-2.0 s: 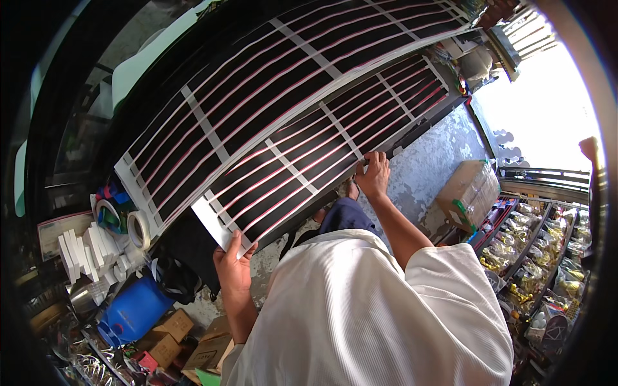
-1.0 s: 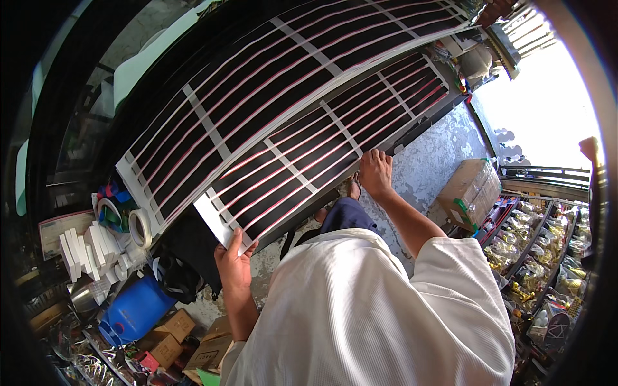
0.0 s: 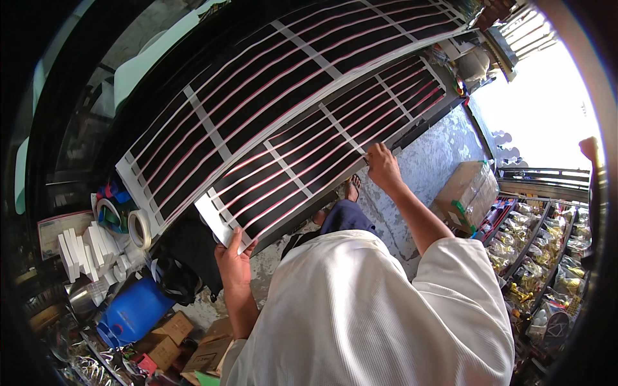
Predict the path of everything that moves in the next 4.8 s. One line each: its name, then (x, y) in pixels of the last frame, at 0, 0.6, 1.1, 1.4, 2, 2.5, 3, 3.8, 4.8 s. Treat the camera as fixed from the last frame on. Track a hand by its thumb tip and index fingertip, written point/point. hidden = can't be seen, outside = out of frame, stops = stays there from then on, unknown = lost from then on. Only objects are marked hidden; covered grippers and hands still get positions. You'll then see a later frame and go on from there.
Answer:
left hand: (236, 229)/(236, 224) (230, 229)/(232, 226) (230, 231)/(231, 227) (231, 231)/(231, 227) (232, 231)/(232, 227) (233, 232)/(233, 226) (236, 234)/(237, 231) (231, 208)/(227, 208) (243, 237)/(239, 236)
right hand: (370, 160)/(370, 153) (367, 154)/(367, 165) (362, 157)/(361, 157) (362, 159)/(361, 157) (367, 159)/(364, 163) (361, 153)/(363, 158) (361, 156)/(358, 163) (356, 121)/(354, 112) (315, 109)/(306, 103)

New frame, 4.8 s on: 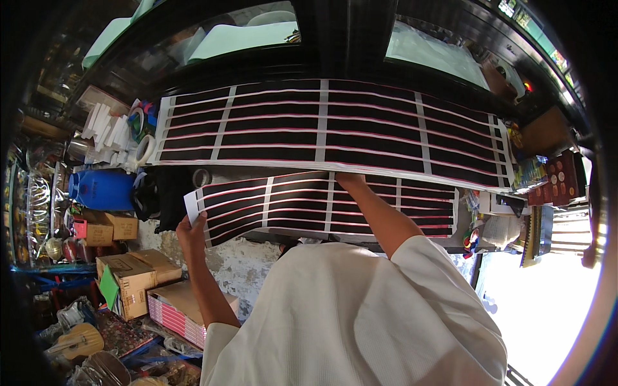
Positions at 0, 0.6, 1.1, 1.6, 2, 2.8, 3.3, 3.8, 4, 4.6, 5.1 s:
left hand: (203, 213)/(202, 209) (207, 214)/(207, 211) (205, 215)/(205, 212) (204, 217)/(205, 215) (197, 214)/(199, 213) (322, 212)/(308, 188) (327, 214)/(316, 183) (326, 214)/(316, 180) (326, 215)/(318, 180) (329, 217)/(319, 179) (321, 192)/(319, 179)
right hand: (338, 169)/(336, 158) (337, 179)/(336, 172) (343, 176)/(340, 170) (333, 180)/(333, 176) (329, 180)/(330, 178) (349, 218)/(349, 199) (331, 202)/(324, 183) (337, 199)/(329, 182) (337, 200)/(332, 183) (331, 203)/(328, 181) (343, 204)/(343, 187)

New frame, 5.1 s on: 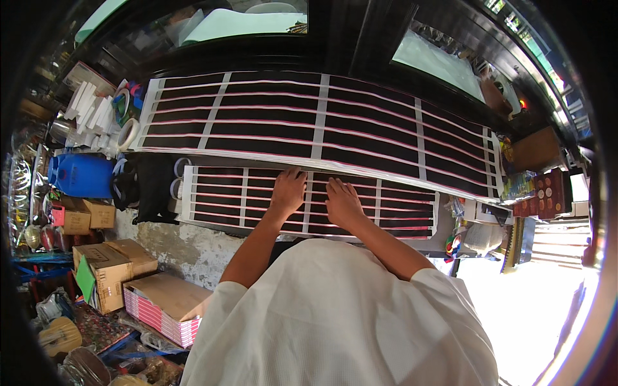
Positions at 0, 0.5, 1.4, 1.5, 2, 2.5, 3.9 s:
roll of white tape: (178, 189) (178, 189) (178, 189) (178, 189) (178, 189) (185, 188) (235, 227)
left hand: (306, 189)/(305, 175) (310, 174)/(313, 164) (319, 190)/(316, 170) (319, 192)/(315, 170) (212, 189)/(206, 174) (196, 198)/(192, 198) (226, 226)/(225, 230)
right hand: (328, 203)/(329, 185) (347, 228)/(348, 212) (349, 233)/(350, 213) (351, 232)/(350, 210) (349, 241)/(353, 223) (327, 245)/(337, 227) (381, 265)/(390, 257)

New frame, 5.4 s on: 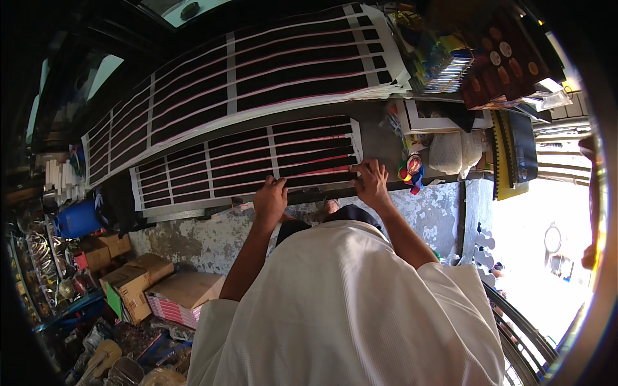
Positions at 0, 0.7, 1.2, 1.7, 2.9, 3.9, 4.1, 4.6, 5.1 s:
left hand: (286, 189)/(284, 179) (287, 187)/(286, 179) (294, 188)/(294, 179) (309, 190)/(309, 177) (273, 189)/(264, 177) (299, 192)/(293, 168) (299, 189)/(291, 164) (299, 191)/(294, 166) (297, 190)/(289, 165)
right hand: (356, 182)/(353, 170) (358, 180)/(355, 169) (358, 179)/(355, 169) (359, 179)/(355, 168) (360, 168)/(356, 158) stops

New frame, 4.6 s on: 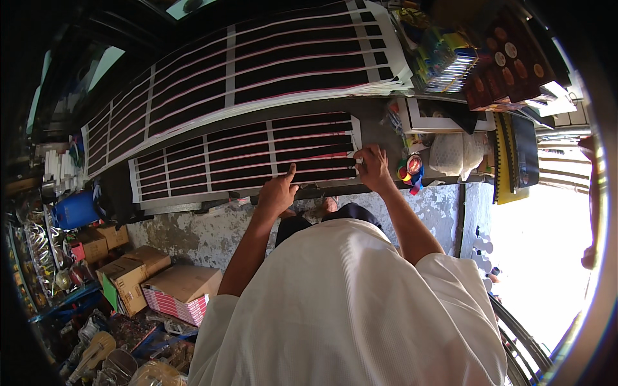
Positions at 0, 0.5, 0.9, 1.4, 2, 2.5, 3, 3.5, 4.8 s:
roll of white tape: hidden hidden hidden hidden (275, 205) (288, 200) (294, 198) (299, 197) (277, 211)
left hand: (297, 187)/(293, 162) (295, 186)/(288, 161) (295, 186)/(288, 162) (298, 185)/(293, 162) (282, 186)/(266, 167) (296, 181)/(288, 157) (303, 182)/(295, 158) (308, 181)/(299, 157) (281, 192)/(267, 175)
right hand: (359, 167)/(356, 157) (359, 166)/(356, 157) (359, 167)/(356, 156) (360, 164)/(358, 153) (355, 153)/(354, 144) (356, 153)/(355, 144) (356, 155)/(355, 144) (357, 155)/(354, 144) (355, 132)/(352, 120)

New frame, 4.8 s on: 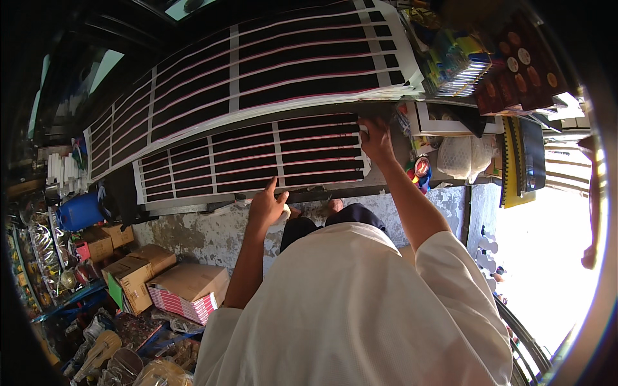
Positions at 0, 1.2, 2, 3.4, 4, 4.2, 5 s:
roll of white tape: (284, 212) (279, 226) (324, 194) (357, 177) (358, 175) (358, 179) (357, 211)
left hand: (288, 193)/(273, 177) (282, 208)/(269, 194) (322, 215)/(323, 199) (365, 187)/(366, 186) (364, 185)/(368, 185) (364, 186)/(367, 189) (358, 187)/(357, 197)
right hand: (362, 132)/(359, 121) (364, 121)/(361, 108) (341, 181)/(338, 171) (352, 107)/(351, 98) (348, 113)/(345, 99) (350, 110)/(345, 99) (338, 107)/(347, 88)

